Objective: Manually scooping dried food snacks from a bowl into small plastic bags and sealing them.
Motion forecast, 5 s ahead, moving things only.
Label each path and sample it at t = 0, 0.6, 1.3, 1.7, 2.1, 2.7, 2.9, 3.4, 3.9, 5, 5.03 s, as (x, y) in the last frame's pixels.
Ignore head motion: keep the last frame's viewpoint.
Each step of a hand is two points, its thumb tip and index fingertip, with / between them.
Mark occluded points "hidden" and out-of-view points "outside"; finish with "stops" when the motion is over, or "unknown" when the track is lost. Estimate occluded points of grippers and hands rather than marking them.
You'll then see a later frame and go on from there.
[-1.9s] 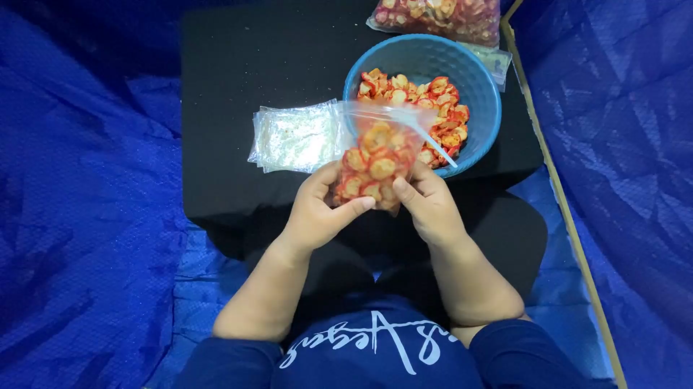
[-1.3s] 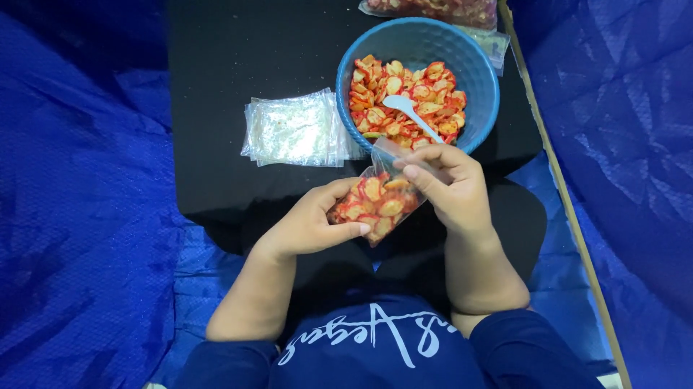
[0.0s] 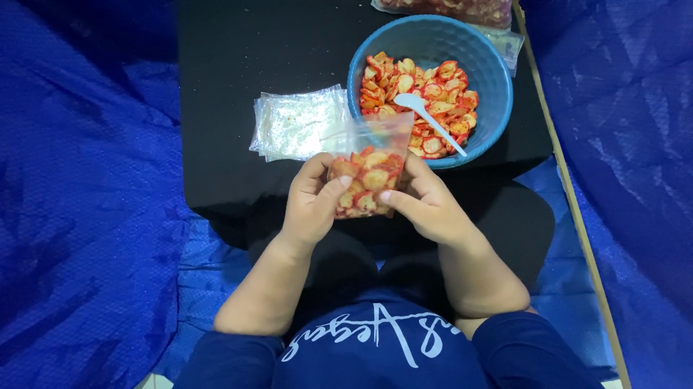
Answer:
small clear zip bag of snacks: (368, 171) (354, 169) (366, 138) (331, 137) (366, 170) (352, 133) (349, 89) (352, 84) (341, 82) (340, 90) (341, 90)
white plastic spoon: (430, 120) (430, 120) (430, 120) (430, 120) (430, 120) (430, 120) (425, 100) (415, 58) (444, 76) (444, 65) (442, 67)
left hand: (347, 178)/(348, 174) (347, 171)/(342, 143) (371, 190)/(328, 127) (358, 183)/(331, 140) (351, 193)/(360, 159) (336, 154)/(335, 113) (321, 96)/(321, 64) (373, 123)/(354, 41) (364, 113)/(348, 43) (368, 123)/(348, 46) (368, 123)/(348, 45)
right hand: (383, 195)/(376, 164) (373, 201)/(365, 170) (377, 191)/(385, 147) (356, 226)/(355, 184) (389, 188)/(407, 139) (396, 118)/(417, 125) (376, 87)/(401, 99) (393, 86)/(403, 74) (460, 98)/(462, 90) (456, 73)/(455, 78) (455, 74)/(454, 79)

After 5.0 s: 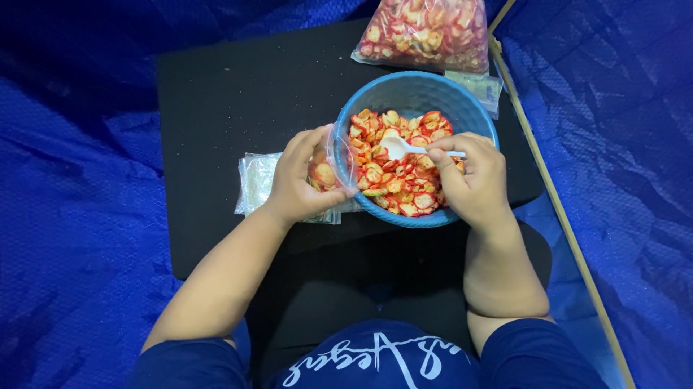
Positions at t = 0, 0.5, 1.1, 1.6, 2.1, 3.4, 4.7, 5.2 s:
white plastic spoon: (421, 150) (425, 150) (432, 143) (411, 158) (418, 156) (410, 158) (416, 156) (392, 171)
right hand: (433, 148)/(433, 151) (435, 150)/(438, 147) (451, 144)/(454, 143) (417, 165)/(420, 165) (430, 162)/(433, 158) (427, 168)/(428, 168) (443, 164)/(440, 160) (413, 197)/(412, 191)

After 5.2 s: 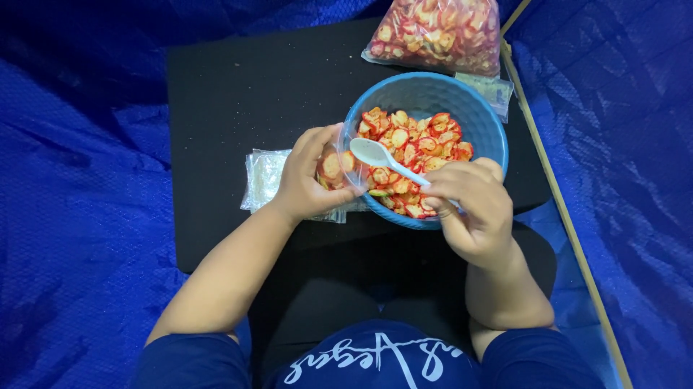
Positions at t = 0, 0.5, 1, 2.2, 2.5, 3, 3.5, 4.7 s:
white plastic spoon: (404, 171) (418, 150) (407, 161) (407, 164) (406, 170) (396, 185) (431, 174) (443, 152)
right hand: (423, 197)/(422, 191) (435, 168)/(429, 164) (424, 175)/(412, 167) (434, 186)/(424, 176) (434, 194)/(427, 180) (425, 207)/(415, 198) (455, 178)/(452, 182) (480, 155)/(472, 159)

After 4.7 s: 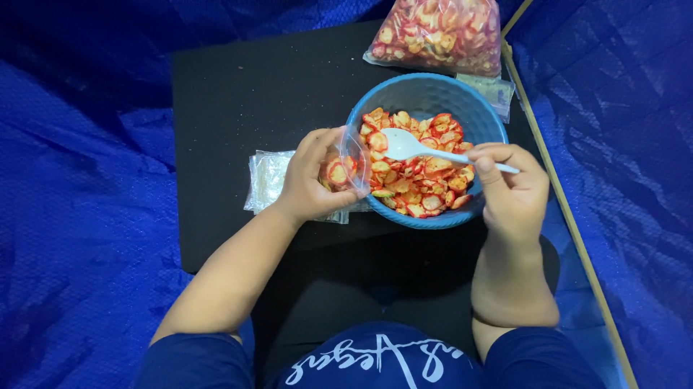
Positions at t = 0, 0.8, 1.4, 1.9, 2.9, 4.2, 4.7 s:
white plastic spoon: (442, 155) (427, 151) (419, 167) (437, 156) (391, 169) (414, 163) (427, 150)
right hand: (479, 157)/(471, 161) (446, 179)/(442, 173) (446, 167)/(440, 169) (469, 155)/(463, 158) (402, 200)/(402, 192) (443, 178)/(439, 175) (447, 167)/(441, 160)

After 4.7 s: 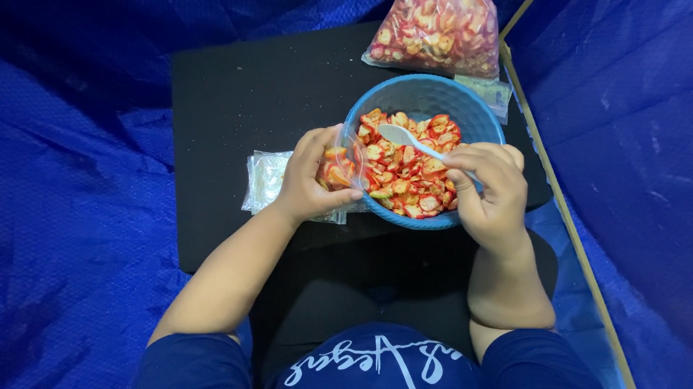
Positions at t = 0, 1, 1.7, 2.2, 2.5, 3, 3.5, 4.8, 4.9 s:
white plastic spoon: (427, 150) (410, 164) (403, 163) (413, 163) (409, 168) (412, 170) (434, 162) (422, 160) (422, 159)
right hand: (446, 166)/(441, 160) (428, 169)/(423, 168) (412, 182)/(407, 175) (434, 173)/(423, 163) (429, 178)/(420, 171) (434, 181)/(427, 176) (454, 178)/(449, 169) (430, 181)/(431, 174) (431, 175)/(433, 174)

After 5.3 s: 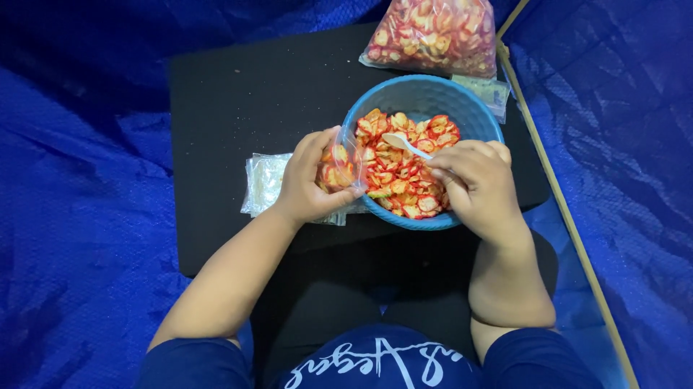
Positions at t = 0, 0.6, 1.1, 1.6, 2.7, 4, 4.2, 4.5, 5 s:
small clear zip bag of snacks: (339, 166) (339, 165) (339, 167) (339, 167) (320, 153) (364, 220) (363, 222) (366, 213) (364, 216)
white plastic spoon: (420, 153) (422, 155) (417, 156) (433, 147) (393, 192) stops
left hand: (361, 193)/(338, 129) (362, 194)/(338, 129) (361, 193)/(338, 129) (362, 193)/(339, 130) (347, 180)/(308, 115) (379, 253)/(361, 200) (367, 239)/(358, 206) (381, 260)/(357, 198) (374, 248)/(359, 205)
right hand: (431, 164)/(429, 166) (440, 163)/(436, 163) (434, 171)/(426, 166) (456, 165)/(451, 155) (427, 222)/(431, 197) (379, 239)/(380, 212) (379, 254)/(375, 214) (393, 227)/(383, 204) (375, 247)/(376, 224)

